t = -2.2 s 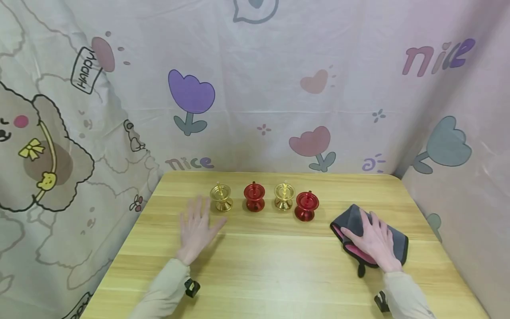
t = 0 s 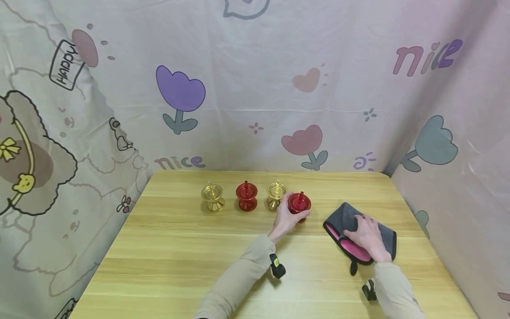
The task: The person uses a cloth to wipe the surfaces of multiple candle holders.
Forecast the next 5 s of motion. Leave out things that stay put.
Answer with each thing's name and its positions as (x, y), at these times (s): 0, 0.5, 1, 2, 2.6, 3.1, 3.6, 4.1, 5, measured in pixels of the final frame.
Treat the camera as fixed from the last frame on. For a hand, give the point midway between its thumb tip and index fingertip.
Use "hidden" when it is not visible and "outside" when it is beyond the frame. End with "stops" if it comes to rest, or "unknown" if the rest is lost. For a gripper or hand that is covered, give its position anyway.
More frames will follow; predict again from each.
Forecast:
red metal candle holder: (299, 206) (290, 218) (278, 223) (279, 214) (274, 220) (273, 223) (272, 228) (275, 231) (274, 234)
gray and pink cloth: (360, 233) (356, 236) (331, 225) (299, 233) (297, 238) (297, 244) (298, 246) (293, 240) (292, 244)
left hand: (297, 203) (288, 212) (278, 215) (280, 211) (279, 216) (279, 219) (280, 225) (281, 227) (281, 232)
right hand: (348, 227) (352, 226) (343, 214) (297, 219) (289, 231) (291, 224) (290, 222) (298, 220) (288, 231)

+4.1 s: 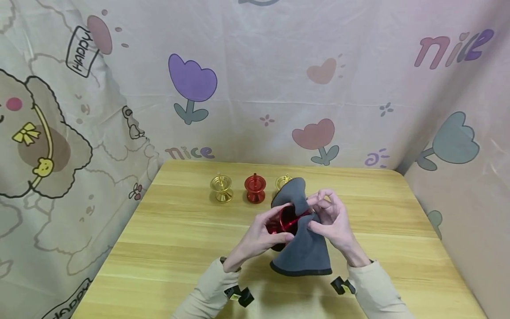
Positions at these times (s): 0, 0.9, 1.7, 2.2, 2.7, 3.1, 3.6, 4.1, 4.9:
red metal candle holder: (284, 225) (283, 228) (281, 229) (284, 233) (282, 231) (283, 235) (282, 234) (282, 236) (271, 224)
gray and pink cloth: (303, 235) (301, 238) (298, 242) (299, 240) (295, 240) (294, 241) (295, 242) (295, 243) (288, 241)
left hand: (291, 221) (290, 226) (290, 235) (289, 236) (290, 232) (282, 232) (284, 232) (285, 234) (271, 220)
right hand: (308, 215) (298, 226) (296, 231) (304, 227) (297, 229) (303, 225) (302, 226) (302, 228) (288, 229)

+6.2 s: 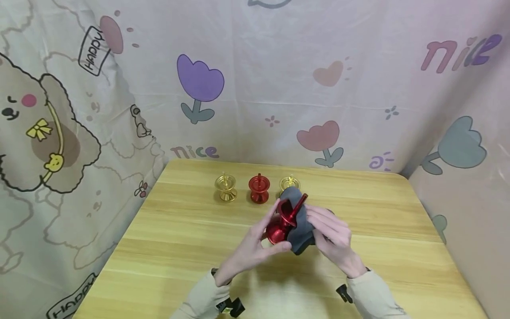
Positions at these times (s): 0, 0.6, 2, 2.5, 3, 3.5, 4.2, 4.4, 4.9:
red metal candle holder: (284, 223) (285, 230) (285, 226) (285, 226) (286, 236) (289, 235) (288, 233) (289, 237) (290, 231)
gray and pink cloth: (301, 225) (303, 230) (304, 229) (305, 226) (303, 233) (306, 234) (308, 230) (307, 236) (307, 229)
left hand: (281, 223) (278, 232) (280, 233) (282, 231) (278, 236) (279, 237) (280, 236) (277, 238) (281, 234)

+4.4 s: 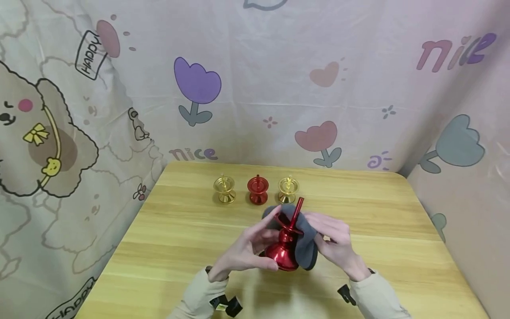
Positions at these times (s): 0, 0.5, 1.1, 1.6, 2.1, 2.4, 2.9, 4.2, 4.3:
red metal candle holder: (287, 238) (288, 232) (282, 225) (272, 209) (282, 216) (285, 220) (289, 227) (283, 217) (283, 217)
gray and pink cloth: (304, 237) (305, 230) (308, 224) (308, 220) (304, 219) (302, 222) (305, 224) (301, 220) (301, 221)
left hand: (275, 239) (279, 235) (273, 227) (264, 212) (276, 220) (278, 225) (279, 228) (279, 220) (278, 220)
right hand: (302, 228) (306, 223) (312, 214) (315, 203) (301, 211) (300, 214) (302, 216) (301, 211) (299, 212)

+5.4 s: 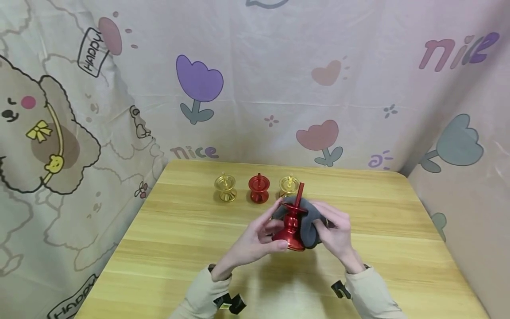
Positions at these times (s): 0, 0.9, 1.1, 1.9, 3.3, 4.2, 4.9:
red metal candle holder: (292, 224) (285, 204) (284, 204) (283, 203) (285, 212) (289, 208) (290, 212)
gray and pink cloth: (308, 223) (299, 224) (296, 221) (295, 221) (301, 227) stops
right hand: (305, 212) (294, 214) (290, 214) (291, 214) (297, 217) (300, 214) (303, 217)

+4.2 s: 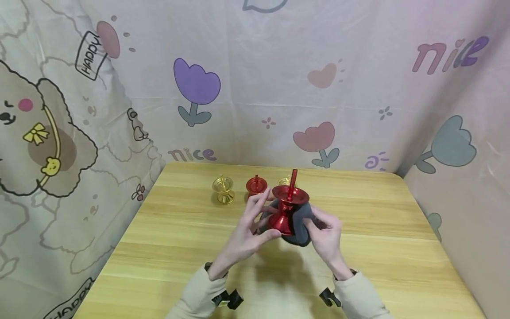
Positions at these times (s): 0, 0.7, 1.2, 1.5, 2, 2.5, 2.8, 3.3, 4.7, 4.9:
red metal candle holder: (286, 208) (287, 212) (281, 214) (284, 216) (283, 217) (285, 211) (281, 207) (274, 203) (280, 205) (279, 203)
gray and pink cloth: (300, 223) (302, 227) (299, 231) (302, 232) (301, 234) (300, 227) (300, 226) (295, 227) (295, 234) (293, 237)

